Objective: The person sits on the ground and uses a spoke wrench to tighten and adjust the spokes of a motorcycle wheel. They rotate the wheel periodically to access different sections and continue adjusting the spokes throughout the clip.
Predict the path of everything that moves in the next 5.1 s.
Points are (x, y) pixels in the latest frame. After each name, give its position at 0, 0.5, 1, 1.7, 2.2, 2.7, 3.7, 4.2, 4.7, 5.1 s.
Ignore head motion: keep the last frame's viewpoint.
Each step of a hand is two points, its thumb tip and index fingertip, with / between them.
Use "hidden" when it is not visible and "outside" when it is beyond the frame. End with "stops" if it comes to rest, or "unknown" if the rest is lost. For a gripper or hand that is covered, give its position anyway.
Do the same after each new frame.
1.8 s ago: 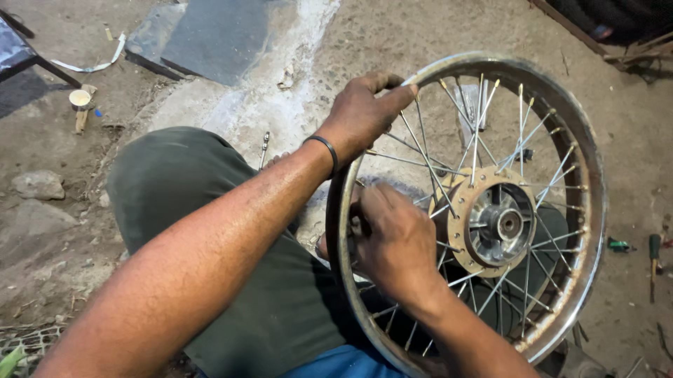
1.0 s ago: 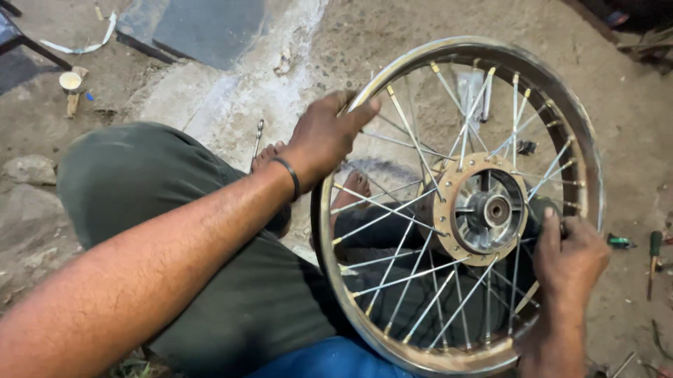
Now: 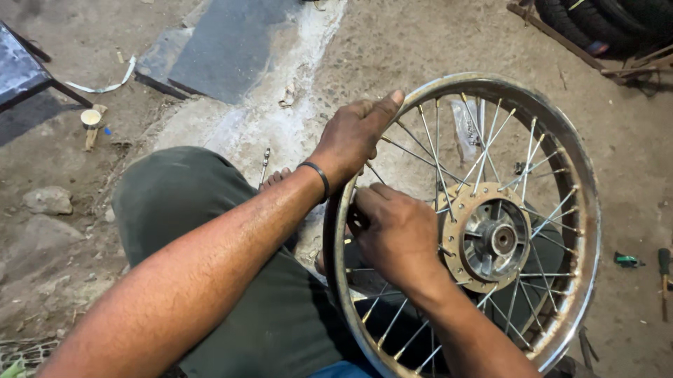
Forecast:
small metal spoke wrench: (355, 217) (359, 216) (358, 216) (358, 271) (350, 256) (353, 254) (353, 254) (354, 251) (490, 255) (559, 258)
left hand: (400, 98)/(386, 134) (402, 100)/(382, 138) (401, 102)/(383, 137) (406, 104)/(390, 122) (407, 102)/(386, 113) (406, 108)/(387, 123) (407, 110)/(387, 122) (409, 111)/(386, 121) (406, 107)/(389, 125) (397, 174)/(361, 163)
right hand: (357, 216)/(361, 210) (357, 219)/(361, 209) (359, 216)/(363, 208) (359, 261)/(355, 237) (350, 247)/(350, 230) (345, 251)/(354, 235) (332, 259)/(356, 239) (334, 262)/(356, 237) (418, 241)/(436, 211) (546, 246)/(553, 256)

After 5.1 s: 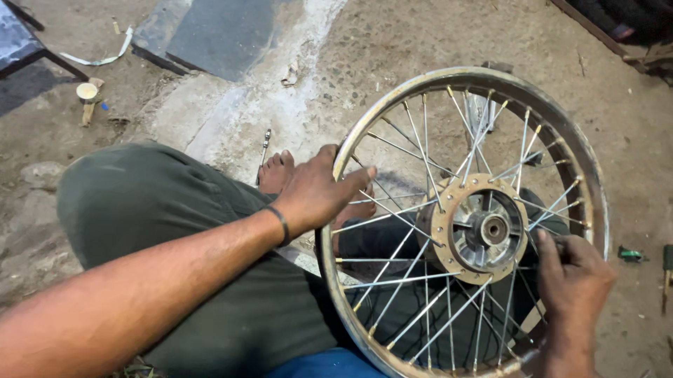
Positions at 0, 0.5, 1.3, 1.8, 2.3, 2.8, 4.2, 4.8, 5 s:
small metal spoke wrench: (562, 250) (565, 258) (348, 208) (345, 222) (342, 236) (344, 244) (593, 216) (599, 269) (551, 256)
left hand: (378, 167)/(344, 154) (381, 95)/(362, 147) (387, 101)/(361, 141) (385, 101)/(360, 140) (386, 100)/(360, 141) (384, 101)/(360, 142) (373, 111)/(357, 147) (381, 113)/(361, 146) (380, 117)/(357, 152)
right hand: (548, 237)/(556, 248) (516, 234)/(529, 222) (349, 207)/(357, 192) (366, 212)/(375, 190) (341, 244)/(343, 218) (320, 249)/(334, 220) (568, 207)/(568, 212) (561, 244)/(568, 246) (417, 238)/(422, 212)

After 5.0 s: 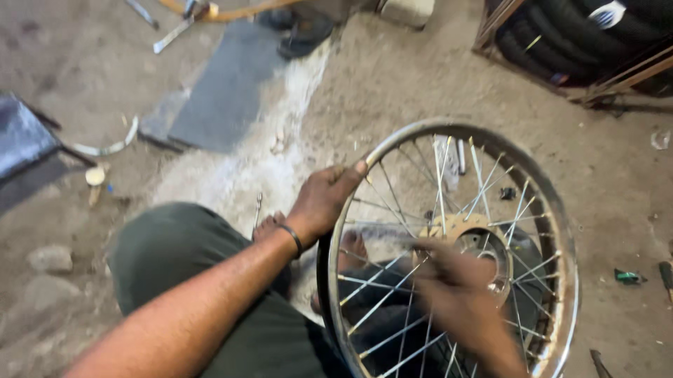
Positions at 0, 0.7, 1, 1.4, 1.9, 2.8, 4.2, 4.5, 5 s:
spoked motorcycle wheel: (459, 265) (453, 260) (453, 258) (452, 258) (458, 258) (452, 254) stops
small metal spoke wrench: (531, 277) (346, 243) (373, 248) (337, 292) (336, 285) (347, 278) (341, 306) stops
right hand: (409, 271)/(411, 246) (338, 254)/(348, 239) (375, 260)/(368, 234) (320, 290)/(334, 256) (313, 292)/(329, 250) (335, 284)/(349, 255) (352, 307)/(338, 292) (361, 303)/(352, 290) (360, 297)/(353, 286)

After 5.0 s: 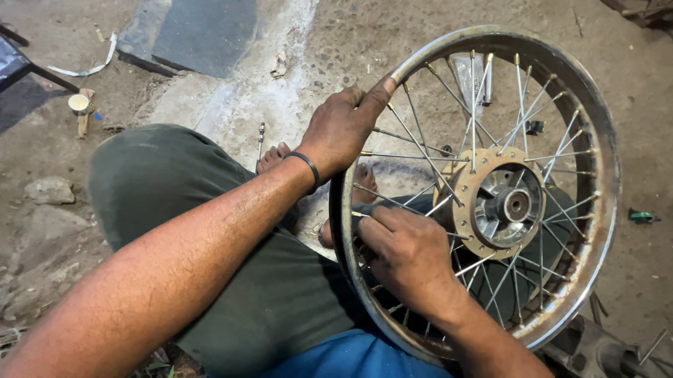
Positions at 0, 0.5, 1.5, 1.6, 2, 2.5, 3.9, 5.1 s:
spoked motorcycle wheel: (485, 200) (484, 200) (483, 198) (481, 195) (499, 211) (478, 208) (480, 208) (482, 202)
small metal spoke wrench: (365, 253) (364, 251) hidden hidden hidden (356, 243) (355, 233) (454, 226)
left hand: (389, 87)/(366, 122) (388, 84)/(368, 123) (397, 79)/(367, 121) (387, 44)/(387, 87) (415, 45)/(409, 91) (401, 45)/(391, 86) (396, 54)/(385, 98) (371, 82)/(367, 127)
right hand: (383, 246)/(377, 235) (379, 243)/(378, 234) (365, 268)/(355, 250) (362, 251)/(350, 238) (363, 246)/(365, 242) (348, 246)/(349, 227) (361, 237)/(370, 233) (426, 210)/(437, 206)

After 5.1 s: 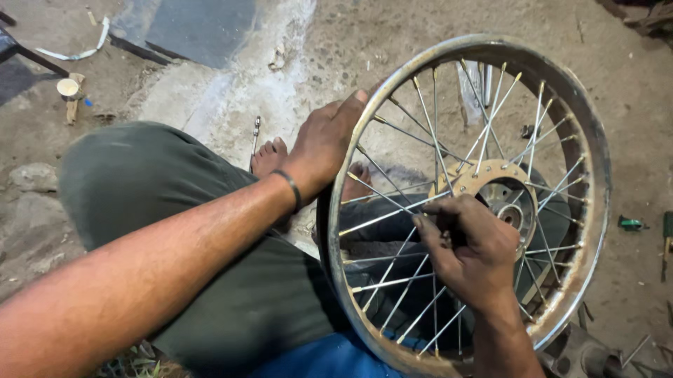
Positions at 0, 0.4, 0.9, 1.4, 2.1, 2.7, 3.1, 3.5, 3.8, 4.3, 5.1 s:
small metal spoke wrench: (447, 233) (358, 247) (355, 247) (354, 247) hidden hidden hidden hidden hidden hidden (347, 260)
left hand: (367, 85)/(362, 130) (395, 53)/(369, 108) (386, 56)/(365, 112) (382, 58)/(362, 114) (383, 63)/(364, 113) (367, 109)/(349, 147) (397, 77)/(365, 118) (395, 80)/(359, 120) (395, 78)/(361, 119) (394, 81)/(362, 119) (390, 85)/(358, 123)
right hand: (419, 216)/(430, 212) (341, 251)/(355, 240) (341, 252)/(347, 235) (351, 257)/(355, 236) (371, 250)/(385, 235) (555, 234)/(566, 254) (501, 240)/(511, 235) (339, 243)/(342, 230) (329, 244)/(344, 234) (341, 245)/(351, 237) (337, 251)/(342, 231)

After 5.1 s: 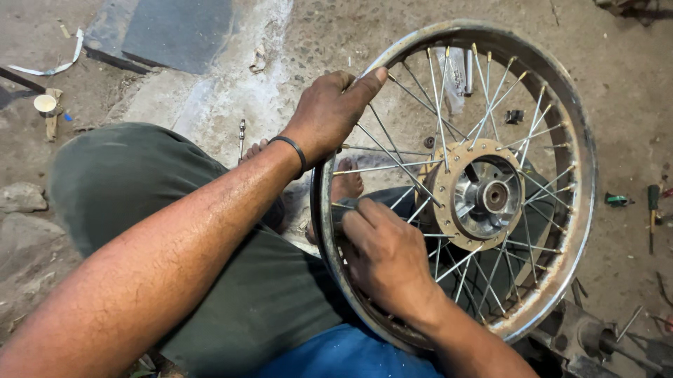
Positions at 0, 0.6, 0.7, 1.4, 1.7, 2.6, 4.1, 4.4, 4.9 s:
small metal spoke wrench: (348, 252) (584, 239) (536, 250) (340, 238) (339, 238) hidden hidden (575, 211) hidden
left hand: (381, 73)/(350, 115) (374, 77)/(351, 114) (372, 80)/(348, 117) (375, 80)/(346, 119) (375, 82)/(347, 118) (373, 86)/(345, 122) (376, 83)/(352, 117) (364, 93)/(343, 126) (367, 86)/(357, 104)
right hand: (337, 243)/(341, 223) (554, 211)/(568, 211) (499, 223)/(511, 220) (345, 246)/(349, 225) (345, 247)/(352, 231) (366, 279)/(360, 253) (367, 268)/(372, 251) (548, 204)/(558, 207) (515, 246)/(529, 265)

